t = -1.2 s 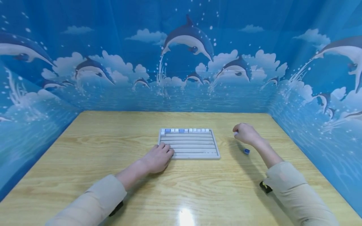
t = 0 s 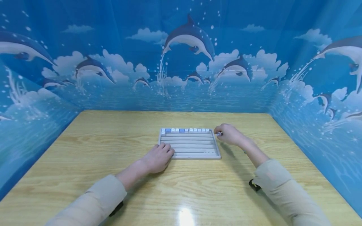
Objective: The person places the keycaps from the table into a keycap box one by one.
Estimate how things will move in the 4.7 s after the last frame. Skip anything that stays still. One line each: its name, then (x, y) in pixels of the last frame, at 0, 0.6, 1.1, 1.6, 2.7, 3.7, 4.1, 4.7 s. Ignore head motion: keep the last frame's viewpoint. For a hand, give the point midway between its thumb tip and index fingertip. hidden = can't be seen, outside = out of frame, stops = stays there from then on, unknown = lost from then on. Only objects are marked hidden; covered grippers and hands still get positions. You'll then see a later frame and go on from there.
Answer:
white keycap: (219, 134) (213, 134) (199, 136) (184, 135) (167, 133) hidden hidden (167, 133)
right hand: (216, 135) (209, 136) (196, 137) (182, 136) (168, 133) (168, 133) (167, 132) (181, 136)

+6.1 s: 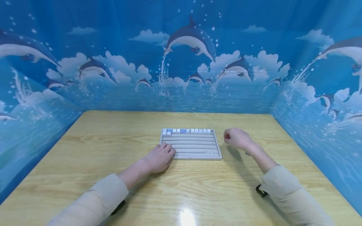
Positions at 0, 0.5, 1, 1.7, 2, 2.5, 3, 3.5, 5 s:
blue keycap: (249, 152) (249, 152) (250, 153) (242, 147) (238, 145) (235, 142) (230, 142) (221, 139) (181, 134)
right hand: (226, 140) (242, 146) (244, 152) (244, 148) (239, 145) (236, 143) (228, 142) (219, 140) (179, 135)

